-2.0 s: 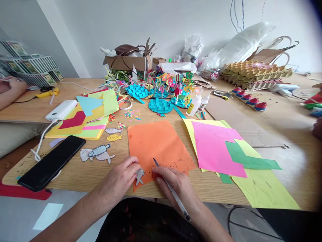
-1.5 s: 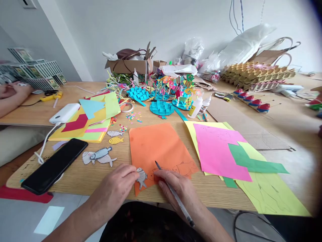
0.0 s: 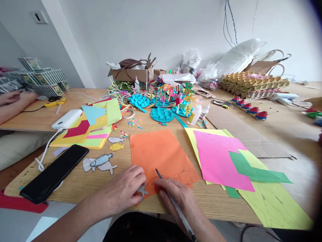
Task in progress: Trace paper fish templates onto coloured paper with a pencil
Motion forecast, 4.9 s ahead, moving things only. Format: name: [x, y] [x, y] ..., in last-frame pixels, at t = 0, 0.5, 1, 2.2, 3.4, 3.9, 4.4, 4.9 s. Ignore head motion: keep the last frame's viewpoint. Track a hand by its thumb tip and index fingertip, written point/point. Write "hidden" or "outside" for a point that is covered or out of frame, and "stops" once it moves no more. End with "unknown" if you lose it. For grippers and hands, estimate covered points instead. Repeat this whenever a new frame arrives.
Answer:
grey pen: [175, 204] [175, 204] [175, 203] [195, 178] [216, 162] [243, 163] [306, 184] [273, 168]
orange paper sheet: [160, 157] [160, 157] [160, 157] [158, 163] [140, 149] [204, 153] [233, 149] [218, 160]
grey paper fish template: [142, 190] [138, 189] [130, 176] [105, 159] hidden hidden hidden hidden
pink paper sheet: [219, 159] [219, 159] [219, 159] [219, 159] [208, 151] [226, 155] [221, 183] [221, 183]
left hand: [135, 190]/[141, 190] [131, 188]/[137, 189] [125, 176]/[130, 174] [122, 170]/[122, 156] [128, 143]/[123, 124] [204, 122]/[195, 105] [198, 145]/[197, 137] [202, 149]/[198, 139]
right hand: [162, 188]/[153, 185] [162, 188]/[153, 184] [163, 189]/[154, 185] [188, 169]/[186, 157] [208, 155]/[206, 147] [233, 146]/[218, 143] [264, 156]/[248, 147] [249, 152]/[247, 145]

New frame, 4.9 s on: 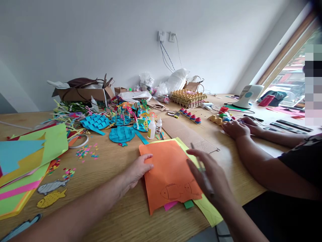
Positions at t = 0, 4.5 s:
grey pen: [202, 171] [158, 199]
orange paper sheet: [170, 173] [179, 171]
right hand: [187, 160]/[185, 154] [155, 194]/[144, 190]

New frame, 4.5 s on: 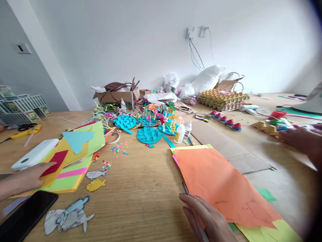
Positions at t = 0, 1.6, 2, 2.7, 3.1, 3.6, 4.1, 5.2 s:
grey pen: [195, 214] hidden [191, 238] outside outside [172, 237] [172, 235] outside
red paper piece: hidden [101, 155] [155, 220] [150, 215] [147, 213] stops
pale blue outlined fish template: [72, 213] [72, 213] [72, 213] [72, 213] [72, 212] [72, 212] [75, 208] [89, 204]

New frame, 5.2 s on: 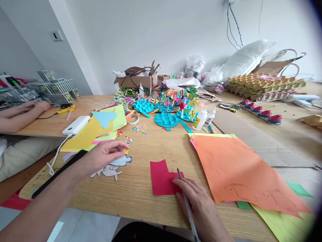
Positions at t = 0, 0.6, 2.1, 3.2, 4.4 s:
grey pen: [187, 204] [194, 205] [191, 205] [232, 183] [245, 194]
orange paper sheet: [239, 173] [239, 173] [239, 173] [244, 179] [248, 169]
pink paper sheet: [193, 144] [193, 144] [193, 144] [193, 144] [233, 132]
red paper piece: [164, 179] [168, 186] [168, 179] [173, 183] [173, 183]
pale blue outlined fish template: [121, 161] [166, 182] [161, 178] [166, 183] [166, 183]
left hand: [127, 154]/[129, 152] [166, 176]/[169, 180] [155, 206]/[167, 196] [206, 164]/[201, 150] unknown
right hand: [181, 189]/[172, 182] [185, 188]/[176, 180] [183, 189]/[174, 181] [221, 177]/[218, 166] [221, 197]/[227, 165]

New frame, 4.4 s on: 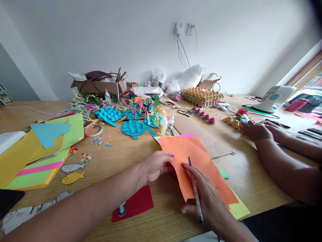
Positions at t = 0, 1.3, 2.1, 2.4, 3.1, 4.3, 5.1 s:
grey pen: [195, 191] [213, 184] [227, 184] [237, 194] [149, 218] [145, 206] [153, 196]
orange paper sheet: [195, 168] [188, 151] [188, 166] stops
pink paper sheet: [185, 136] [183, 135] [158, 150] stops
red paper piece: [135, 203] [135, 203] [135, 203] [135, 203] [130, 198] [128, 193] [129, 193]
pale blue outlined fish template: [122, 208] [122, 208] [122, 208] [122, 208] [121, 197] [121, 194] [120, 193]
red-handled scissors: hidden [171, 164] [181, 162] [180, 165] stops
right hand: [180, 200]/[182, 168] [199, 174]/[193, 166] [217, 169]/[209, 162] [221, 178]/[212, 167] [139, 206]/[132, 201] [136, 197]/[129, 194] [136, 186]/[130, 188]

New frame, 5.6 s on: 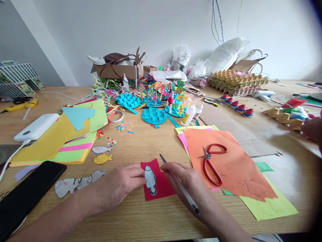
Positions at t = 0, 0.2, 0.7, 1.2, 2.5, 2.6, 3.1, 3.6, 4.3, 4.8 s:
grey pen: [180, 184] [175, 195] [216, 197] [172, 203] [171, 205] [171, 205] [172, 207] [172, 207] [189, 196] [183, 207]
left hand: [139, 179]/[154, 185] [139, 171]/[149, 180] [143, 176]/[153, 182] [143, 181]/[155, 182] [138, 179]/[151, 179] [138, 177]/[151, 179] [137, 172]/[149, 181] [140, 173]/[151, 183] [146, 178]/[152, 185] [154, 184]/[151, 186]
right hand: [167, 172]/[160, 175] [161, 182]/[155, 180] [192, 174]/[187, 174] [159, 190]/[152, 185] [162, 192]/[153, 187] [161, 192]/[152, 187] [161, 191]/[153, 188] [161, 191]/[154, 189] [166, 186]/[158, 193] [161, 195]/[156, 201]

